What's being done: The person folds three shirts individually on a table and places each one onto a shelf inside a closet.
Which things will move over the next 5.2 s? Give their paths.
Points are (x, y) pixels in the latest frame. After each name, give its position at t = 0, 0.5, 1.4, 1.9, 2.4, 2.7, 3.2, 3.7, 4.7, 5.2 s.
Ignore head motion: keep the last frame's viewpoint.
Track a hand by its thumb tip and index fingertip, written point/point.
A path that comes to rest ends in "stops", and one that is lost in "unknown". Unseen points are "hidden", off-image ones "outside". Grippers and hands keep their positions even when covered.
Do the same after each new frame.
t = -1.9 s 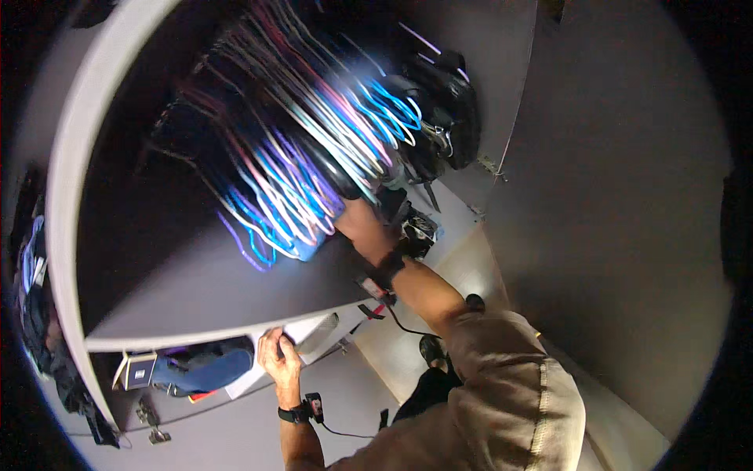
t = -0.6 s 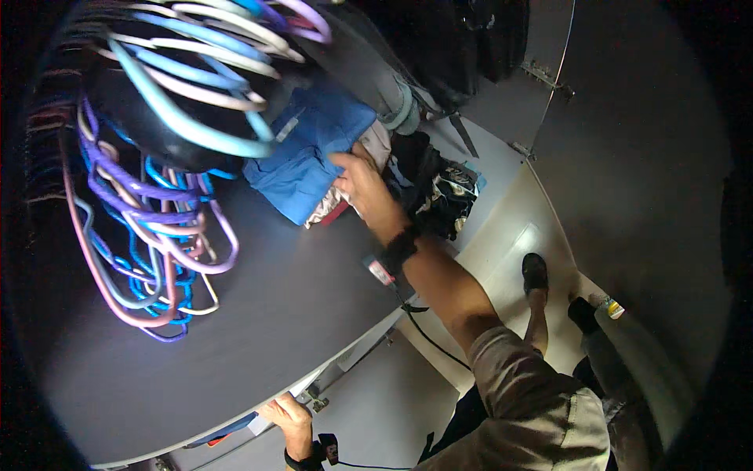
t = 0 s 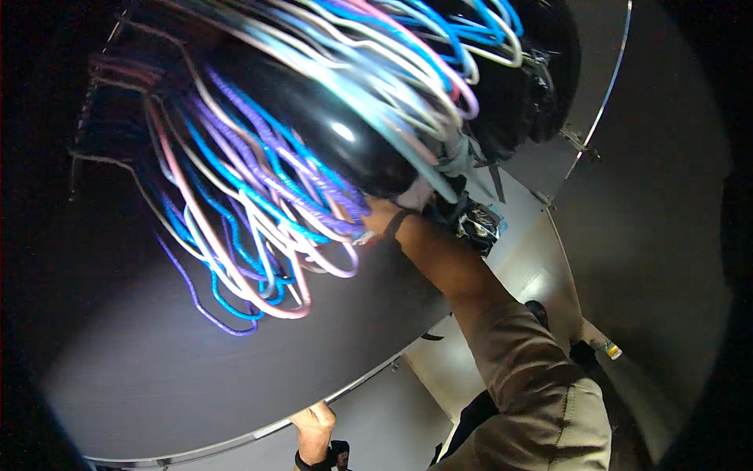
left hand: (312, 392)/(303, 372) (324, 375)/(309, 359) (354, 466)/(346, 460) (331, 447)/(326, 440) (286, 411)/(281, 403) (276, 400)/(271, 392) (322, 428)/(314, 419) outside/(440, 466) outside unknown
right hand: (359, 215)/(348, 195) (373, 197)/(362, 180) unknown

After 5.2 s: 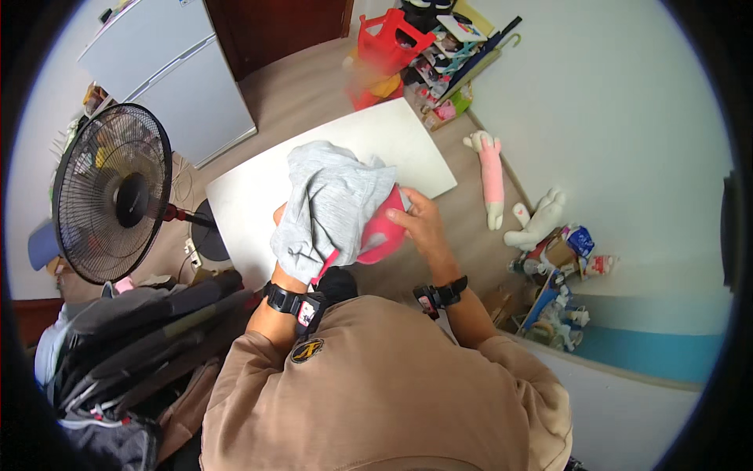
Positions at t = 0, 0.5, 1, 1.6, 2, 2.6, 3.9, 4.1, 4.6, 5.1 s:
gray polo shirt with red collar: (335, 210) (355, 198) (423, 160) (431, 159) (411, 161) (394, 158) (441, 139) (370, 156) (302, 187) (318, 185)
left hand: (325, 211)/(318, 183) (291, 211)/(303, 209) (404, 167)/(402, 128) (408, 153)/(407, 137) (387, 150)/(395, 140) (359, 167)/(335, 161) (417, 207)/(403, 213) (350, 217)/(354, 220) (279, 253)/(263, 250) (307, 246)/(280, 235)
right hand: (389, 215)/(388, 188) (398, 169)/(387, 140) (444, 155)/(420, 127) (461, 136)/(441, 104) (445, 164)/(429, 148) (469, 118)/(459, 118) (471, 70)/(453, 68) (355, 86)/(338, 87) (324, 187)/(312, 171) (369, 189)/(364, 171)

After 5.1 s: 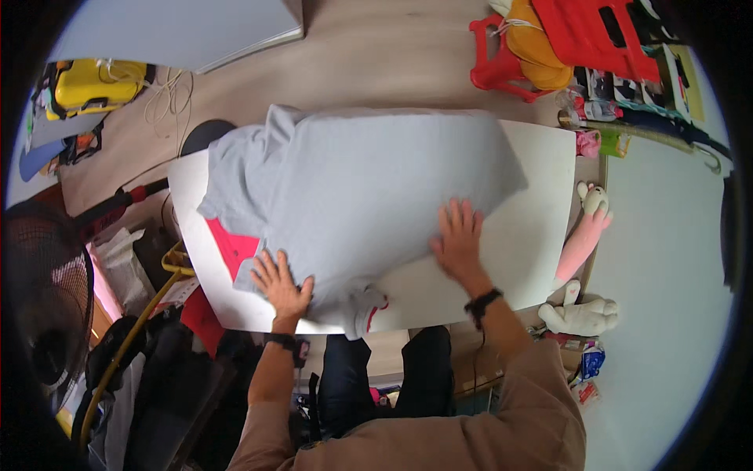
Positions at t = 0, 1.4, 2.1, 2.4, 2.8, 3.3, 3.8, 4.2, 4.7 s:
gray polo shirt with red collar: (359, 200) (353, 232) (369, 225) (363, 225) (339, 230) (332, 248) (348, 251) (348, 240) (349, 242)
left hand: (310, 278)/(277, 251) (291, 261)/(281, 230) (306, 202)/(276, 178) (312, 203)/(281, 176) (320, 204)/(291, 176) (323, 204)/(297, 179) (314, 219)/(311, 210) (250, 207)/(248, 174) (250, 210)/(248, 197)
right hand: (434, 238)/(442, 208) (480, 204)/(484, 179) (508, 145)/(517, 149) (508, 133)/(514, 123) (280, 116)/(296, 114) (254, 185)/(245, 184) (320, 233)/(300, 229) (450, 138)/(432, 112) (469, 158)/(467, 149)

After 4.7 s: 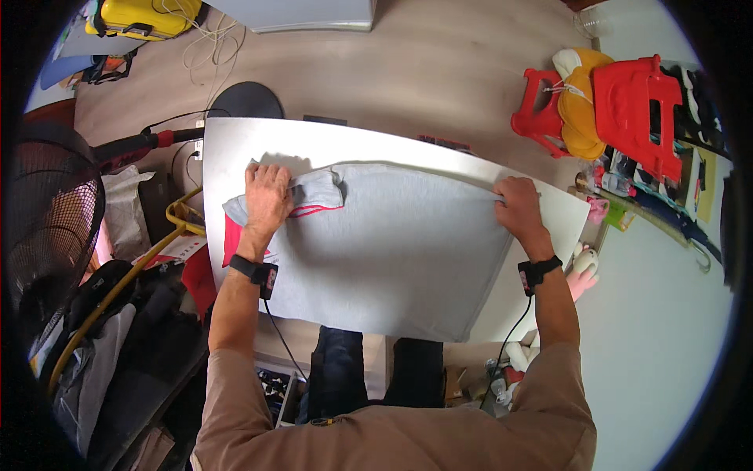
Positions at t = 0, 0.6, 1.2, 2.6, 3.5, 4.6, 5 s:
gray polo shirt with red collar: (374, 247) (370, 271) (356, 264) (353, 257) (375, 266) (388, 262) (372, 254)
left hand: (283, 189)/(286, 176) (284, 249)/(287, 235) (321, 239)/(315, 207) (266, 314)/(279, 307) (292, 299)/(298, 293) (275, 257)/(279, 253) (296, 257)/(291, 251)
right hand: (499, 202)/(500, 194) (485, 273)/(483, 267) (425, 263)/(430, 241) (314, 335)/(303, 323) (436, 337)/(440, 325) (454, 320)/(461, 301) (471, 282)/(472, 273)

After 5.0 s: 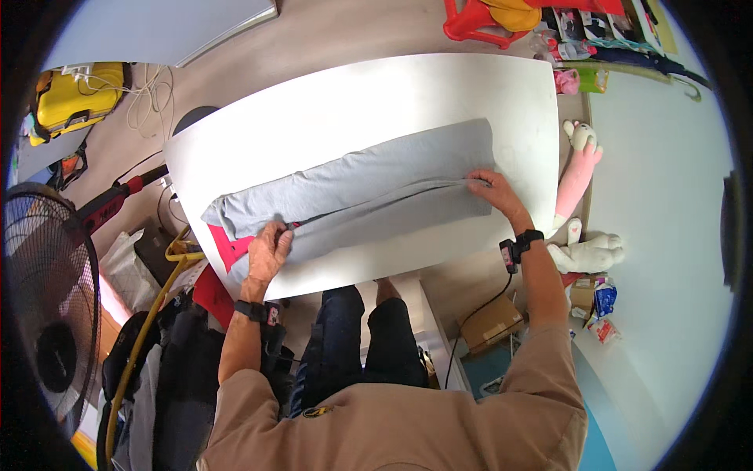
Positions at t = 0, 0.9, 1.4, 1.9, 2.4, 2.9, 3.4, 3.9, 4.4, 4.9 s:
gray polo shirt with red collar: (359, 198) (363, 201) (381, 198) (370, 196) (357, 199) (360, 199) (358, 189) (364, 202) (423, 177) (363, 173)
left hand: (288, 233)/(282, 230) (290, 245)/(285, 243) (289, 267)/(280, 267) (277, 222)/(273, 217) (341, 213)/(325, 184) (351, 214)/(331, 179) (347, 182)/(339, 142) (353, 212)/(342, 203) (393, 224)/(390, 200) (371, 252)/(363, 239)
right hand: (470, 186)/(468, 179) (481, 190)/(479, 186) (501, 214)/(505, 204) (483, 157)/(489, 149) (423, 192)/(430, 165) (427, 191)/(434, 164) (381, 246)/(381, 239) (383, 226)/(380, 215) (489, 199)/(486, 138) (404, 225)/(400, 218)

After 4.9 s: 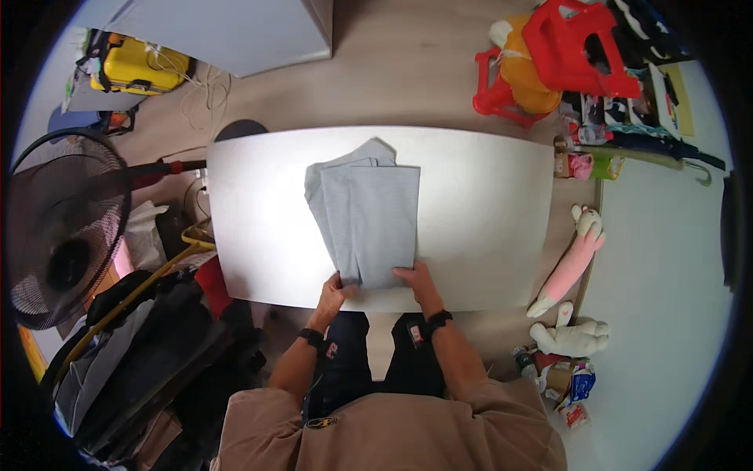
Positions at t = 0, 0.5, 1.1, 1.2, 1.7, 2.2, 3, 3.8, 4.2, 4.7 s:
gray polo shirt with red collar: (369, 218) (375, 218) (367, 207) (366, 204) (366, 211) (369, 215) (384, 232) (385, 227) (347, 293) (273, 351)
left hand: (357, 286)/(354, 274) (358, 229)/(346, 230) (357, 224)/(357, 218) (351, 229)/(354, 227) (333, 226)/(315, 209) (374, 224)/(384, 190) (350, 227)/(348, 211) (380, 234)/(372, 222) (279, 270)/(317, 264) (264, 377)/(266, 347)
right hand: (391, 270)/(391, 264) (406, 244)/(402, 237) (396, 223)/(394, 211) (391, 226)/(389, 212) (407, 226)/(414, 207) (398, 279)/(405, 268) (386, 217)/(388, 213) (395, 239)/(403, 225) (350, 337)/(331, 333) (314, 374)/(296, 384)

